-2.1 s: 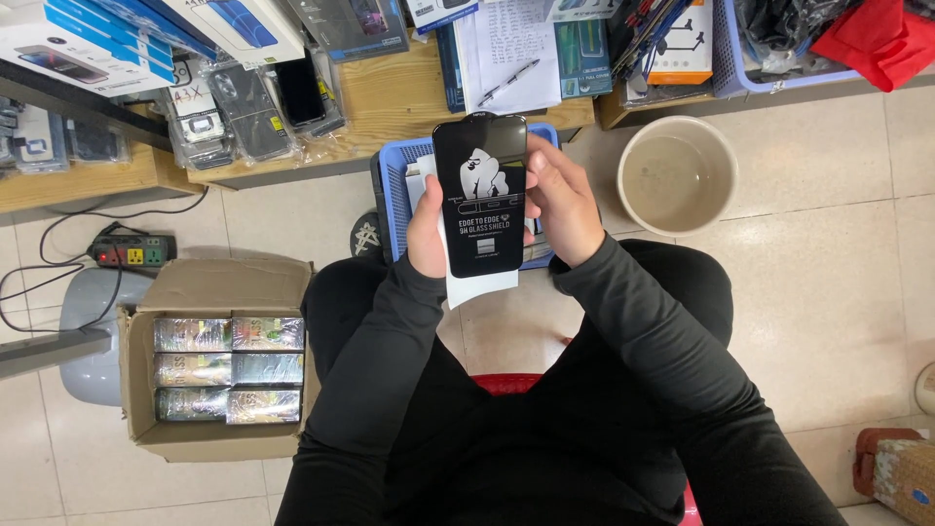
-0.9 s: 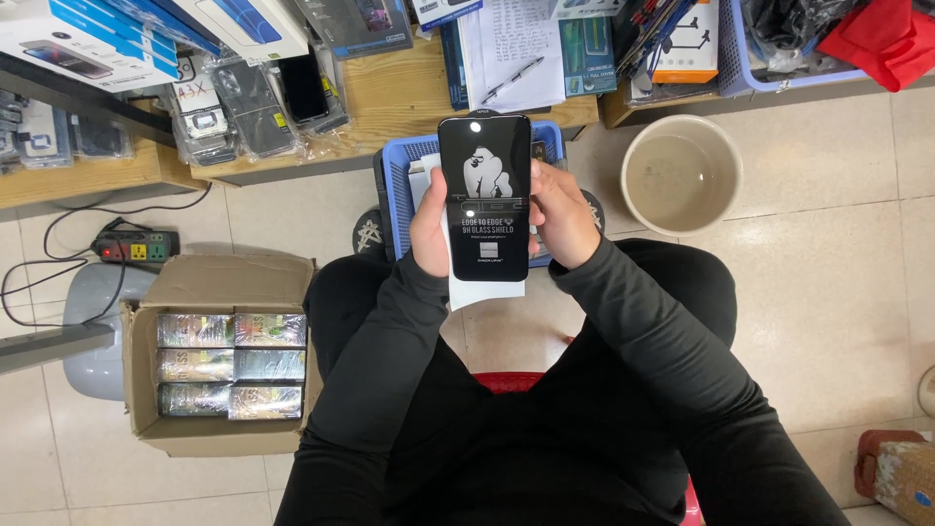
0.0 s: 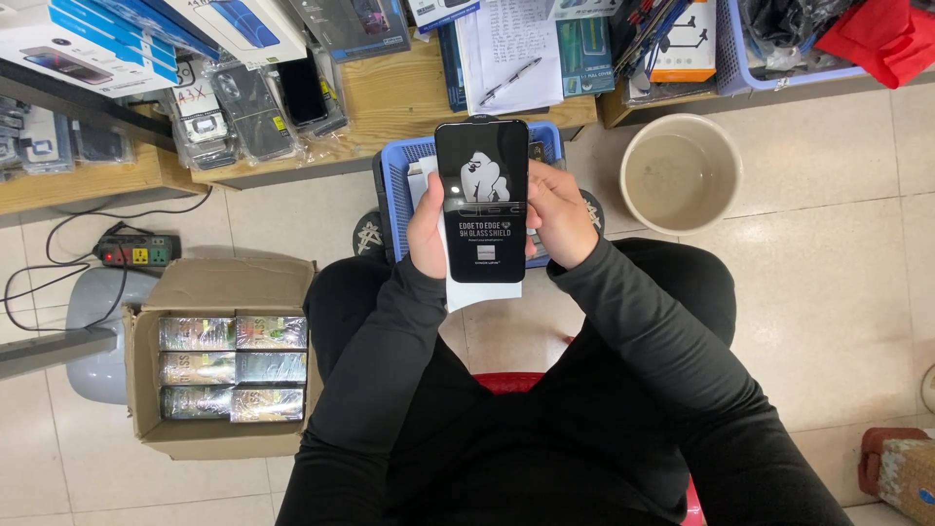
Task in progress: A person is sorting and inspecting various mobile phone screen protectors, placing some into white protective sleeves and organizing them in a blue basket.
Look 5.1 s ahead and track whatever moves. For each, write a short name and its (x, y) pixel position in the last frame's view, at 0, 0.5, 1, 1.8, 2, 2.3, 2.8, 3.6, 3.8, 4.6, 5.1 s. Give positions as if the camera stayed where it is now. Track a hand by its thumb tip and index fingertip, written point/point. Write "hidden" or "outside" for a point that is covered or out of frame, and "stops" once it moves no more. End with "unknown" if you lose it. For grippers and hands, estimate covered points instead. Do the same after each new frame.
black screen protector with gorilla print: (484, 200) (491, 205) (496, 208) (532, 174) (586, 150) (609, 129) (583, 132) hidden hidden hidden hidden
white protective sleeve: (479, 291) (481, 291) (478, 292) (505, 188) (495, 177) (494, 168) (517, 170) (485, 208) (479, 201) (502, 186) (516, 200)
left hand: (438, 189)/(508, 181) (444, 194)/(512, 187) (448, 199)/(517, 188) (513, 188)/(512, 136) (486, 172)/(489, 178) (493, 172)/(489, 173) (491, 182)/(500, 173) (496, 167)/(486, 165) (481, 155)/(471, 156) (488, 159)/(485, 162) (525, 181)/(502, 181)
right hand: (526, 173)/(504, 201) (530, 170)/(512, 202) (528, 173)/(509, 193) (529, 151)/(546, 94) (641, 102)/(619, 66) (703, 93)/(658, 65) (623, 98)/(637, 76) (500, 178)/(496, 143) (493, 185)/(502, 135) (487, 162)/(484, 182) (564, 113)/(554, 155)

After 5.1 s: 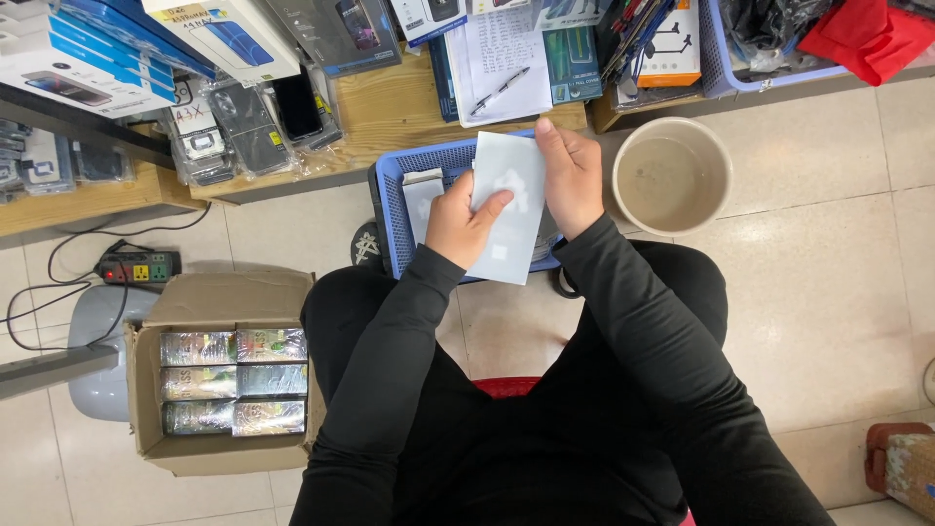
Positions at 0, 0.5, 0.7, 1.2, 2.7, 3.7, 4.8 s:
white protective sleeve: (505, 206) (400, 157) (400, 154) (422, 184) (426, 211) stops
white protective sleeve: (498, 198) (498, 198) (498, 198) (498, 198) (515, 179) (423, 176) (403, 198)
left hand: (513, 187)/(491, 188) (389, 130)/(392, 136) (391, 134)/(372, 126) (448, 203)/(403, 168) (497, 211)/(474, 210) (376, 154)/(444, 137) (375, 162)/(461, 142)
right hand: (549, 120)/(541, 161) (455, 208)/(471, 240) (458, 209)/(475, 238) (493, 197)/(497, 200) (540, 145)/(542, 139) (463, 224)/(468, 254) (476, 228)/(477, 234)

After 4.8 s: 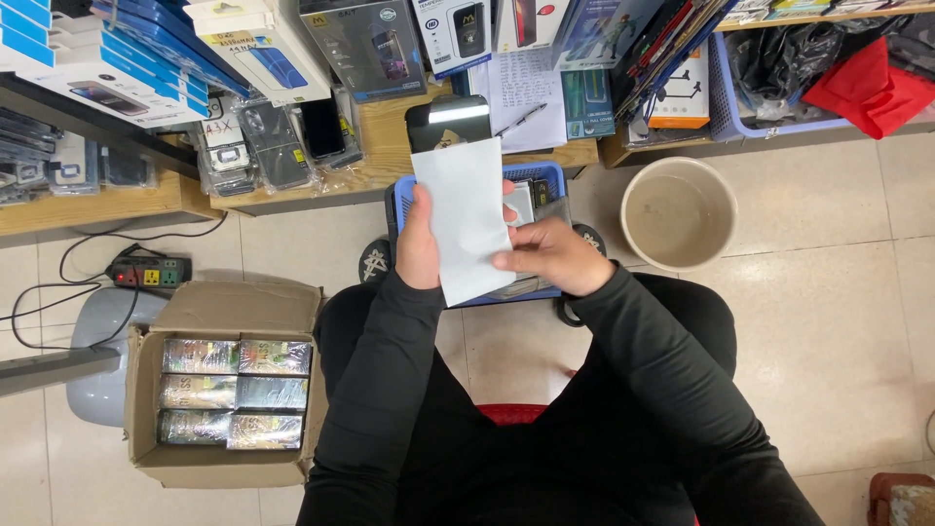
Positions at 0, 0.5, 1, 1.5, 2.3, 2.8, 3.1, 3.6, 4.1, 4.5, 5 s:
black screen protector with gorilla print: (449, 126) (585, 195) (564, 219) (523, 263) (453, 224) (458, 225) (499, 249) (459, 226) (483, 240) (508, 261) (497, 253)
white protective sleeve: (466, 221) (565, 301) (552, 313) (494, 279) (435, 284) (432, 282) (461, 257) (412, 191) (439, 187) (494, 200) (466, 198)
left hand: (409, 185)/(490, 172) (537, 251)/(605, 271) (516, 229)/(589, 242) (486, 208)/(555, 219) (402, 178)/(472, 171) (405, 185)/(480, 177) (464, 199)/(523, 195) (413, 182)/(482, 174) (429, 184)/(480, 182) (478, 222)/(496, 213) (463, 209)/(518, 200)
right hand: (497, 253)/(497, 259) (645, 152)/(571, 129) (639, 146)/(568, 131) (568, 195)/(516, 180) (476, 325)/(438, 269) (484, 320)/(445, 271) (536, 243)/(499, 190) (477, 338)/(440, 279) (483, 303)/(449, 250) (516, 267)/(492, 199) (528, 242)/(510, 173)

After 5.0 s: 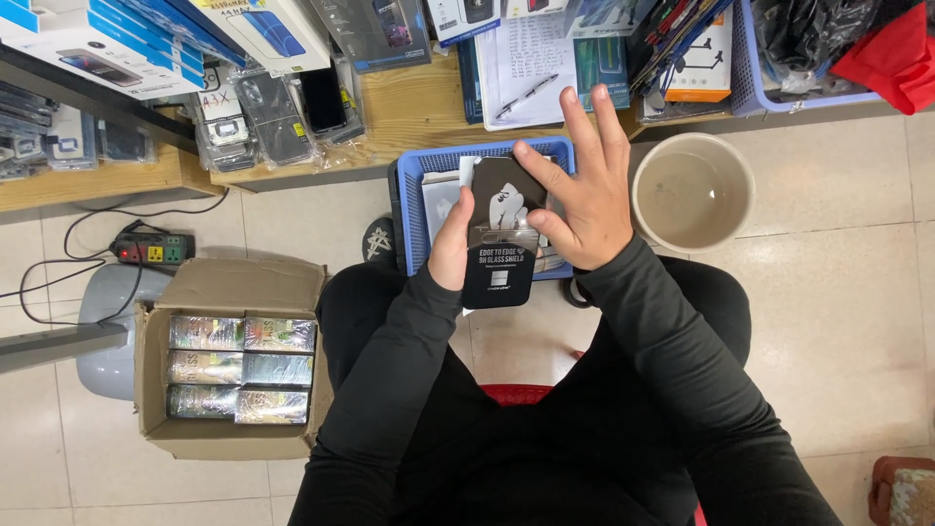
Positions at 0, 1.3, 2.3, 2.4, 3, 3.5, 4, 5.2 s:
black screen protector with gorilla print: (501, 232) (442, 192) (426, 183) (419, 182) (417, 181) (446, 189) (501, 222) (569, 205)
white protective sleeve: (467, 172) (449, 277) (447, 261) (441, 259) (442, 258) (432, 226) (478, 229) (474, 197)
left hand: (466, 185)/(525, 175) (380, 153)/(459, 130) (358, 155)/(382, 112) (348, 156)/(375, 112) (347, 155)/(373, 112) (402, 153)/(424, 112) (473, 181)/(500, 138) (494, 185)/(467, 131)
right hand: (534, 221)/(516, 146) (513, 253)/(476, 188) (493, 310)/(452, 250) (500, 297)/(462, 238) (506, 302)/(472, 238) (498, 324)/(453, 270) (528, 267)/(483, 213) (617, 136)/(561, 101)

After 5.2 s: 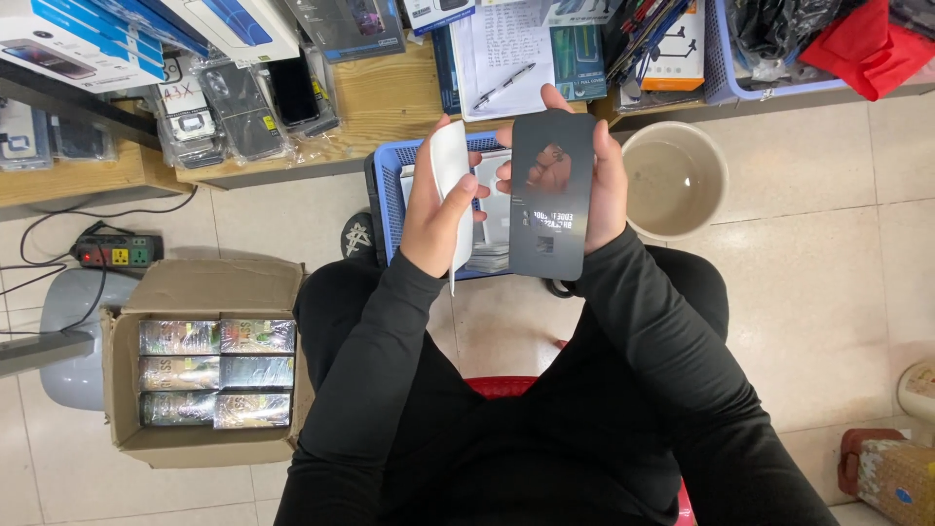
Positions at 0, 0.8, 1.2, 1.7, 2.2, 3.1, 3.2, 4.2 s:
black screen protector with gorilla print: (551, 196) (545, 206) (541, 207) (537, 207) (539, 208) (522, 177) (519, 178) (477, 190)
white protective sleeve: (454, 190) (468, 197) (467, 197) (467, 197) (469, 198) (501, 195) (499, 195) (476, 285)
left hand: (475, 177)/(445, 122) (491, 181)/(466, 125) (486, 182)/(464, 125) (484, 177)/(470, 131) (484, 177)/(474, 130) (529, 212)/(504, 138) (522, 209)/(504, 139) (435, 185)/(503, 171)
right hand: (597, 125)/(540, 89) (603, 148)/(533, 106) (598, 144)/(526, 110) (597, 139)/(527, 113) (598, 145)/(528, 115) (542, 173)/(543, 105) (539, 173)/(542, 104) (535, 165)/(509, 185)

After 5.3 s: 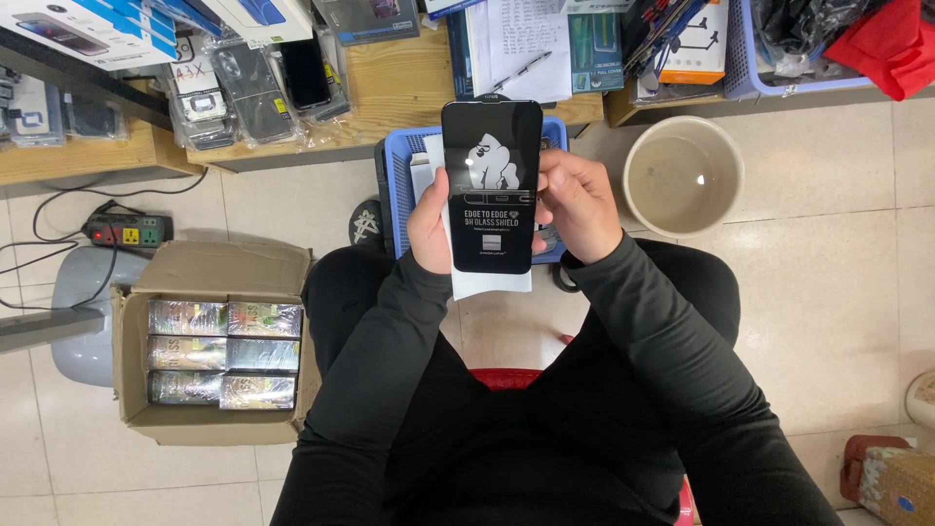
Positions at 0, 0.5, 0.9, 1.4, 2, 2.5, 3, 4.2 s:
black screen protector with gorilla print: (492, 186) (494, 188) (528, 169) (609, 142) (613, 128) (544, 134) hidden hidden
white protective sleeve: (485, 281) (483, 279) (491, 201) (512, 167) (508, 177) (514, 177) (509, 205) (480, 161)
left hand: (447, 183)/(516, 167) (448, 184)/(517, 164) (499, 185)/(527, 146) (510, 175)/(523, 151) (500, 180)/(515, 155) (515, 179)/(500, 186) (518, 173)/(509, 167) (430, 129)/(438, 137)
right hand: (555, 172)/(518, 182) (553, 179)/(514, 180) (561, 158)/(554, 101) (668, 106)/(655, 61) (683, 94)/(668, 63) (575, 134)/(574, 83) (525, 172)/(523, 137) (468, 237)/(470, 253)

